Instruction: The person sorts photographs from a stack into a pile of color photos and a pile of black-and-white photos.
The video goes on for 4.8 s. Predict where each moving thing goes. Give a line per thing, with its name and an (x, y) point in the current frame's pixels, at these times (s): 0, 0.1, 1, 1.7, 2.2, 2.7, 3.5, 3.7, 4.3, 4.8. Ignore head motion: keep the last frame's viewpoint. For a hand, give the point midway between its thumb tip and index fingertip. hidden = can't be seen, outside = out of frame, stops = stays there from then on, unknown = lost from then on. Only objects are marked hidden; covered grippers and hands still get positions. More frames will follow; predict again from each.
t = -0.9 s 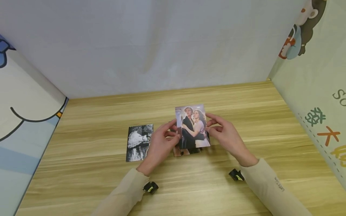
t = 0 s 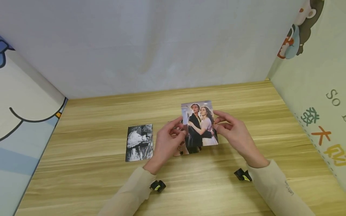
color photo of an embracing couple: (199, 124) (201, 123) (215, 123) (221, 123) (223, 124) (224, 126) (222, 129) stops
left hand: (181, 123) (182, 123) (195, 122) (202, 122) (204, 123) (204, 125) (204, 129) (204, 129) (205, 129) (206, 134)
right hand: (210, 119) (211, 119) (224, 118) (231, 118) (232, 118) (231, 121) (228, 124) stops

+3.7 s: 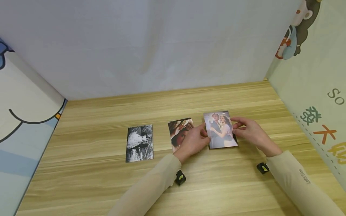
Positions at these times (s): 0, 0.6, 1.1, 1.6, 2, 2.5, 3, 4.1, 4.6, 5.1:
left hand: (204, 129) (204, 129) (205, 134) (204, 135) (204, 135) (201, 126) (196, 126) (181, 128) (174, 128) (171, 129)
right hand: (226, 124) (226, 126) (225, 126) (225, 126) (225, 125) (226, 122) (225, 123) (209, 127) (201, 129) (195, 128)

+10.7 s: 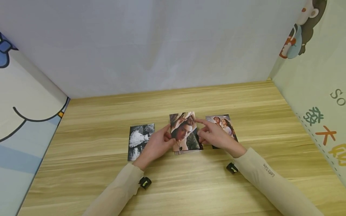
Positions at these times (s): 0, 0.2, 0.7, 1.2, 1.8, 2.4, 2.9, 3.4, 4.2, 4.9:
color portrait photo of a woman with a necklace: (185, 131) (184, 131) (188, 131) (190, 130) (193, 129) (201, 128) (211, 128) (218, 128) (225, 128) (226, 129)
left hand: (171, 130) (169, 129) (170, 131) (172, 130) (175, 129) (182, 127) (191, 126) (197, 126) (205, 127) (207, 127)
right hand: (194, 124) (194, 123) (199, 125) (201, 124) (204, 123) (211, 122) (220, 121) (227, 121) (233, 122) (234, 122)

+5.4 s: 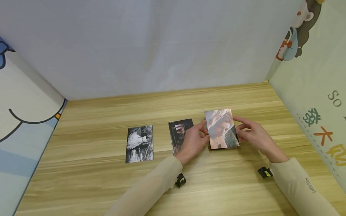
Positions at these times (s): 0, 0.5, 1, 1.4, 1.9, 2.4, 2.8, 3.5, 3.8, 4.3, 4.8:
left hand: (203, 127) (203, 128) (203, 128) (203, 129) (203, 130) (202, 129) (202, 130) (202, 126) (200, 126) (193, 126) (182, 126)
right hand: (229, 123) (228, 124) (228, 125) (227, 125) (227, 126) (226, 126) (226, 126) (227, 123) (226, 123) (224, 122) (219, 122)

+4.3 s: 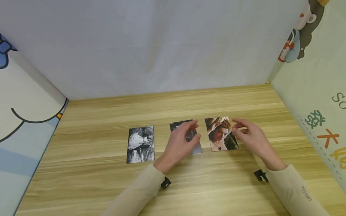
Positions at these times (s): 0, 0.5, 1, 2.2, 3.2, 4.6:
left hand: (195, 126) (184, 126) (177, 130) (169, 132) stops
right hand: (227, 123) (221, 123) (213, 125) (198, 127) (195, 130) (194, 128)

